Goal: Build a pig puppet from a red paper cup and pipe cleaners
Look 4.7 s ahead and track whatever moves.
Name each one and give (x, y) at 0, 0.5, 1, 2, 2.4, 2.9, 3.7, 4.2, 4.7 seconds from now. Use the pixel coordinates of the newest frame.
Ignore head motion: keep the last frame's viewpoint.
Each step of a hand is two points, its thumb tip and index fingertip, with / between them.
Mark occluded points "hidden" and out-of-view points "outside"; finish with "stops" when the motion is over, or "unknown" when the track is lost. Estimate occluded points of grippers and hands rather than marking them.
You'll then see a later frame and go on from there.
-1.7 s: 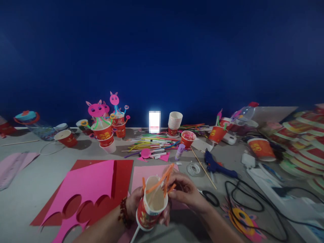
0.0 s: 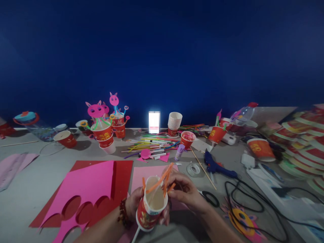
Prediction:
red paper cup with orange pipe cleaners and white straw: (151, 207) (152, 206) (152, 205) (154, 200) (155, 199) (157, 197) (154, 188) (152, 178) (154, 187)
left hand: (142, 186)/(162, 205) (141, 185)/(163, 205) (141, 184)/(165, 203) (145, 182)/(165, 199) (149, 180)/(166, 194) (153, 181)/(167, 188) (149, 176)/(160, 176) (152, 168)/(154, 165) (161, 201)/(154, 175)
right hand: (169, 195)/(165, 189) (169, 194)/(165, 186) (171, 191)/(165, 183) (169, 182)/(164, 179) (168, 179)/(162, 175) (168, 178)/(162, 172) (171, 178)/(165, 163) (169, 176)/(167, 161) (166, 201)/(163, 189)

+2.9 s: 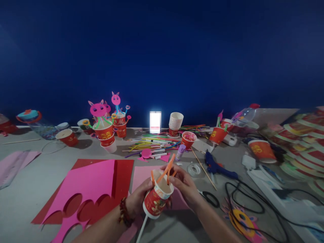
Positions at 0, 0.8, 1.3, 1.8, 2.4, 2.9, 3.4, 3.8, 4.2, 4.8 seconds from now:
red paper cup with orange pipe cleaners and white straw: (157, 196) (155, 187) (153, 177) (155, 186) (157, 187) (157, 185) (158, 183) (158, 183) (158, 185) (157, 183)
left hand: (154, 180)/(167, 187) (150, 175)/(161, 175) (153, 167)/(155, 165) (162, 200)/(155, 175) (162, 204)/(155, 174) (162, 199)/(154, 171) (163, 196)/(155, 168) (162, 196)/(155, 168) (161, 203)/(156, 172) unknown
right hand: (169, 177)/(163, 171) (171, 177)/(166, 162) (170, 176)/(168, 161) (167, 200)/(164, 187) (166, 199)/(167, 193) (166, 197)/(166, 191) (167, 196)/(166, 188) (167, 196)/(165, 189) (167, 197)/(166, 191) (178, 202)/(173, 173)

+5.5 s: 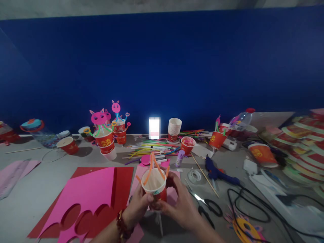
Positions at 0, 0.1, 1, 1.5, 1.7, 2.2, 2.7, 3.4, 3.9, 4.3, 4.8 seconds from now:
red paper cup with orange pipe cleaners and white straw: (155, 187) (155, 187) (155, 188) (155, 188) (156, 188) (156, 195) (166, 217) (160, 204) (166, 211) (161, 203) (160, 194)
left hand: (149, 194)/(158, 171) (151, 190)/(159, 172) (153, 191)/(157, 170) (156, 191)/(153, 169) (148, 186)/(151, 165) (152, 166)/(152, 160) (165, 175)/(166, 174) (159, 171)/(161, 172) (162, 168)/(163, 171) (157, 164)/(161, 166) (156, 163)/(159, 163)
right hand: (155, 201)/(160, 177) (154, 202)/(159, 180) (156, 199)/(159, 174) (155, 199)/(159, 174) (157, 197)/(161, 172) (154, 209)/(158, 172) (182, 180)/(175, 171) (169, 174)/(167, 171) (172, 173)/(168, 167) (168, 171)/(165, 166) (166, 167)/(163, 163)

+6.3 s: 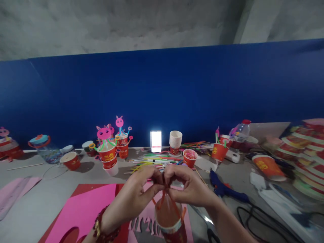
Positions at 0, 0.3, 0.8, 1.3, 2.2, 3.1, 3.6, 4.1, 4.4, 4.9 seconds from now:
red paper cup with orange pipe cleaners and white straw: (172, 225) (170, 221) (165, 224) (158, 216) (156, 218) (161, 217) (161, 214) (166, 216) (167, 222) (159, 190)
left hand: (161, 183)/(161, 186) (162, 182)/(162, 186) (162, 183)/(162, 186) (158, 181)/(162, 182) (161, 177)/(165, 175) (163, 177)/(165, 167) (165, 181)/(166, 164) (167, 182)/(166, 161) (169, 180)/(165, 159) (156, 167)/(155, 157)
right hand: (169, 190)/(170, 189) (170, 190)/(167, 188) (171, 191)/(172, 191) (168, 187)/(168, 185) (167, 181)/(166, 178) (166, 179)/(164, 163) (166, 174)/(165, 163) (164, 174)/(163, 167) (165, 172)/(163, 161) (169, 179)/(167, 156)

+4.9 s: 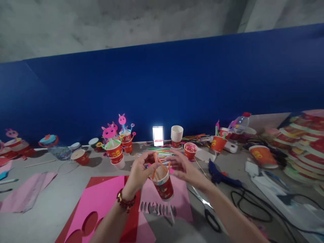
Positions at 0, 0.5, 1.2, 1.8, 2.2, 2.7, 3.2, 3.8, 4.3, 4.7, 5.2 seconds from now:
red paper cup with orange pipe cleaners and white straw: (163, 182) (162, 192) (159, 200) (160, 204) (161, 209) (161, 210) (163, 207) (166, 204) (168, 206) (170, 208) (174, 197)
left hand: (160, 163)/(158, 154) (143, 166)/(145, 163) (156, 164)/(156, 168) (156, 168)/(157, 169) (155, 170)/(155, 171) (156, 180)/(157, 174) (160, 178)/(159, 177) (164, 177)/(162, 179) (165, 179)/(165, 181) (169, 181)/(169, 181) (154, 177)/(156, 178)
right hand: (172, 173)/(169, 152) (161, 205)/(167, 177) (157, 214)/(163, 182) (163, 220)/(162, 185) (167, 226)/(161, 190) (168, 229)/(161, 188) (171, 215)/(166, 178) (165, 186)/(165, 181) (162, 183)/(168, 189) (166, 185)/(170, 188) (177, 179)/(178, 177)

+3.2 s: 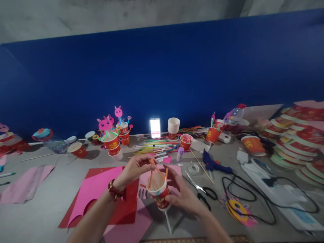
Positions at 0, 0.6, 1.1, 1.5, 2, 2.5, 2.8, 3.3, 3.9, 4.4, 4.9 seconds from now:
red paper cup with orange pipe cleaners and white straw: (159, 192) (162, 189) (164, 190) (166, 192) (170, 182) (171, 186) (172, 187) (171, 190) (172, 192) (175, 194) (168, 194)
left hand: (157, 166)/(156, 165) (160, 165)/(159, 167) (161, 166)/(162, 169) (166, 168)/(166, 169) (151, 165)/(153, 166) (160, 182)/(160, 180) (157, 181)/(158, 180) (157, 183)/(160, 181) (160, 182)/(163, 181) (163, 189)/(166, 186) (156, 183)/(158, 181)
right hand: (167, 198)/(163, 167) (161, 173)/(162, 169) (159, 170)/(164, 175) (163, 172)/(166, 175) (173, 166)/(174, 165) (173, 166)/(173, 166) (173, 167)/(174, 168) (173, 168)/(173, 170) (172, 168)/(173, 170) (173, 170)/(175, 172) (210, 164)/(208, 159)

